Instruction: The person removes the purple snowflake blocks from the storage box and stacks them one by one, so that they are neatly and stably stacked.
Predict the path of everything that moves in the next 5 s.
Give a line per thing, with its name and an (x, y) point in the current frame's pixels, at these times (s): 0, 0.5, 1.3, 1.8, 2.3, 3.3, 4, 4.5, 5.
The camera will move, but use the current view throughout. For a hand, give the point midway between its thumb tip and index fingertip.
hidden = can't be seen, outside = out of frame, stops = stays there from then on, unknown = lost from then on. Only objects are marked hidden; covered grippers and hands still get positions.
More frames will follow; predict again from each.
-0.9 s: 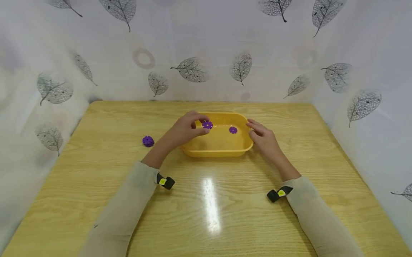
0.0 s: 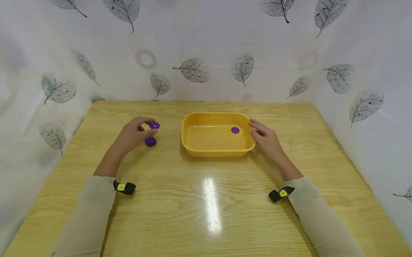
purple snowflake block: (154, 126) (149, 135) (149, 139) stops
left hand: (155, 125) (150, 135) (150, 138) (149, 136) (169, 124) (238, 127) (237, 133) (235, 134) (236, 136)

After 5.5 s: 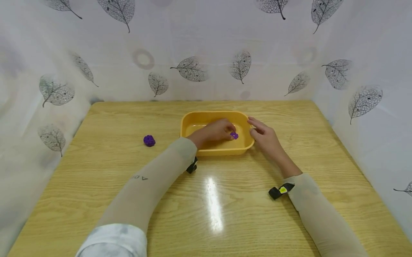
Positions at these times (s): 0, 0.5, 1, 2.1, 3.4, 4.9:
purple snowflake block: (234, 136) (235, 136) (234, 135) (233, 130) (198, 122) (147, 136)
left hand: (235, 136) (234, 136) (233, 136) (235, 133) (199, 124) (147, 136)

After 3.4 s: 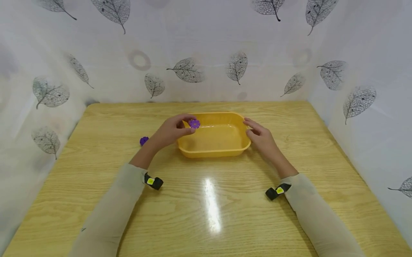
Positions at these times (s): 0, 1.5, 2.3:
purple snowflake block: (194, 124) (143, 138) (144, 140)
left hand: (196, 125) (143, 138) (144, 140)

